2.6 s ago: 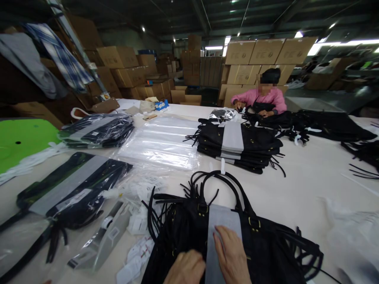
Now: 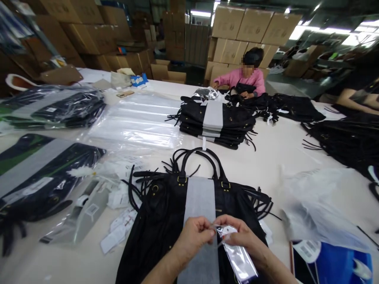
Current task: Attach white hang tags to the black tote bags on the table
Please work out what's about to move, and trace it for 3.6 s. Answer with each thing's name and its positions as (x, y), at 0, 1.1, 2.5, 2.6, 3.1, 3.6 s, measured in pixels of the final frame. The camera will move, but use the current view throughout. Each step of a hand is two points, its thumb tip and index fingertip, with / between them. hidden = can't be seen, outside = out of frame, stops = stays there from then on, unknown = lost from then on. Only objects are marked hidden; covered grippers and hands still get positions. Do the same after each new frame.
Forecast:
small white barcode hang tag: (228, 232) hidden (185, 200) (185, 201) (170, 195) (172, 189)
long glossy white hang tag: (240, 261) (199, 208) (185, 208) (186, 208) hidden hidden
left hand: (215, 234)/(212, 235) (182, 172)/(181, 176) (181, 180)/(185, 180) (180, 180)/(183, 180) (169, 177)/(169, 176) (162, 189)/(163, 188)
right hand: (224, 239)/(215, 227) (186, 179)/(186, 186) (182, 178)/(184, 183) (181, 178)/(184, 182) (178, 180)/(180, 180) (174, 189)/(180, 187)

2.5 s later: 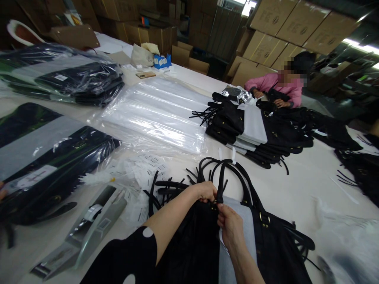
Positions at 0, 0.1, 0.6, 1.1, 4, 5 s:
small white barcode hang tag: (221, 235) (222, 236) (205, 225) (206, 216) hidden hidden
left hand: (212, 202)/(218, 203) (212, 202)/(217, 202) (204, 199)/(204, 198) (198, 218)/(197, 215) unknown
right hand: (219, 203)/(219, 208) (219, 204)/(219, 208) (215, 206)/(215, 203) (206, 214)/(212, 211) (147, 152)/(145, 150) (152, 167)/(150, 163)

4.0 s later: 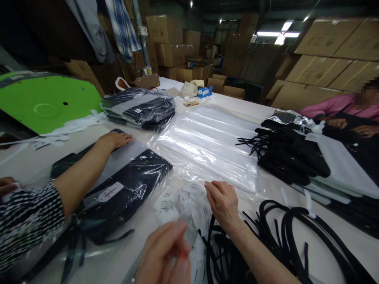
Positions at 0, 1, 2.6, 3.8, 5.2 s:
right hand: (208, 188)/(205, 185) (214, 209)/(211, 203) (227, 215)/(223, 223) outside outside

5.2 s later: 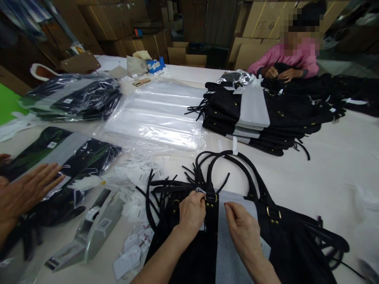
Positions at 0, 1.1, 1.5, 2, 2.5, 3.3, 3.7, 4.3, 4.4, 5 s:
small white barcode hang tag: (203, 224) (196, 220) (199, 224) (197, 224) (195, 228) hidden hidden (188, 217) stops
long glossy white hang tag: (264, 248) (237, 230) (234, 233) (229, 235) (223, 236) (216, 238) (217, 238) (219, 227) (219, 228) (223, 237)
left hand: (200, 201)/(206, 199) (195, 199)/(195, 205) (202, 200)/(202, 204) (205, 204)/(201, 207) (199, 207)/(197, 213) (218, 216)/(216, 216) (218, 215)/(215, 216) (212, 214)/(213, 221) (212, 213)/(213, 222) (209, 213)/(208, 217)
right hand: (228, 205)/(224, 206) (234, 227)/(232, 217) (232, 225)/(228, 220) (207, 207)/(199, 197) (213, 211)/(217, 210) (221, 218)/(217, 209) (221, 219)/(217, 218) (223, 219)/(219, 220) (217, 214)/(216, 215) (217, 209)/(217, 209)

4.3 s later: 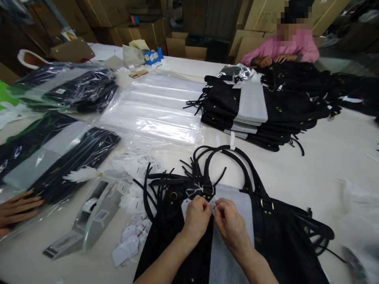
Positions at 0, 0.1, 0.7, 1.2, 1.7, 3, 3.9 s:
long glossy white hang tag: (214, 217) (215, 218) (218, 226) (217, 226) (217, 226) hidden (215, 213)
left hand: (208, 206)/(209, 212) (208, 204)/(209, 212) (205, 204)/(205, 208) (204, 204)/(209, 208) (205, 203)/(210, 209) (202, 203)/(207, 209) (188, 209)/(186, 195)
right hand: (219, 210)/(215, 211) (213, 205)/(213, 206) (214, 200)/(214, 201) (213, 200)/(212, 204) (214, 201)/(212, 205) (210, 200)/(209, 206) (216, 216)/(220, 204)

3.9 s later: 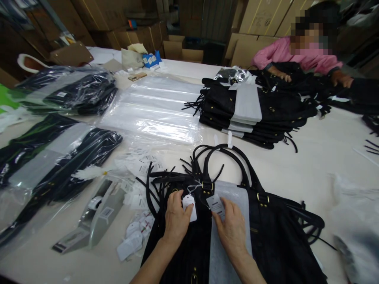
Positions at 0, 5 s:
left hand: (190, 204)/(188, 191) (120, 175)/(118, 175)

